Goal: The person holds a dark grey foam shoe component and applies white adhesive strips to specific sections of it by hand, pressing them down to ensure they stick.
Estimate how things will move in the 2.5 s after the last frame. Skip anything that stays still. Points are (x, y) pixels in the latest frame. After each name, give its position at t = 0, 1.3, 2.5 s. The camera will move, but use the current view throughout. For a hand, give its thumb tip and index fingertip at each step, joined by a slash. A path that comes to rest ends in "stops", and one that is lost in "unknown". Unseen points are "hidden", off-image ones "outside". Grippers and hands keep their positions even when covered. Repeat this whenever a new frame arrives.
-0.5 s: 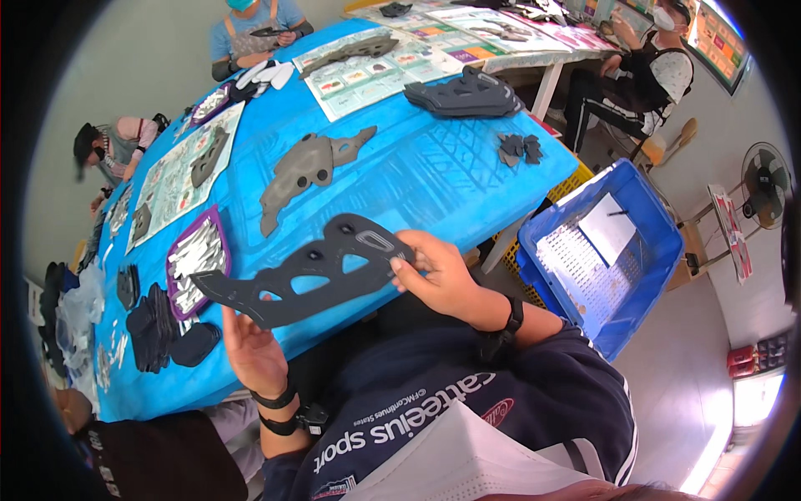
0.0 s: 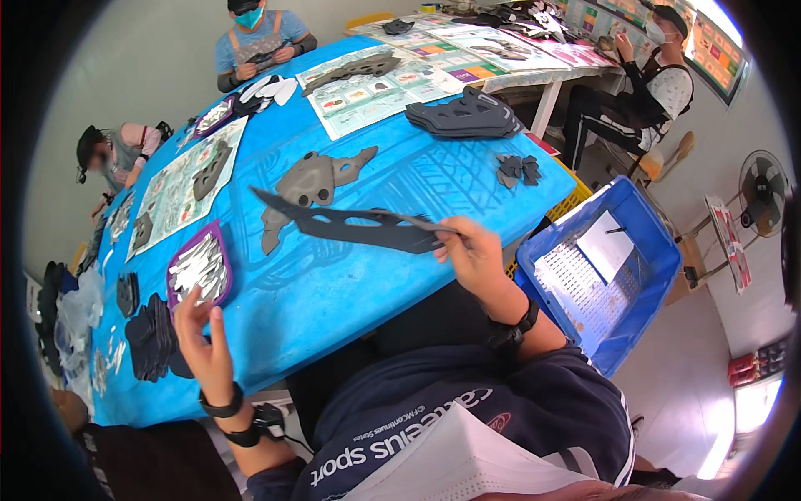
dark grey foam shoe component with cutouts: (348, 228) (399, 233) (371, 265)
left hand: (213, 313)/(199, 292) (174, 306)/(174, 297) (313, 311)/(309, 309)
right hand: (442, 238)/(435, 225) (454, 227)/(452, 212) (436, 232)/(436, 217)

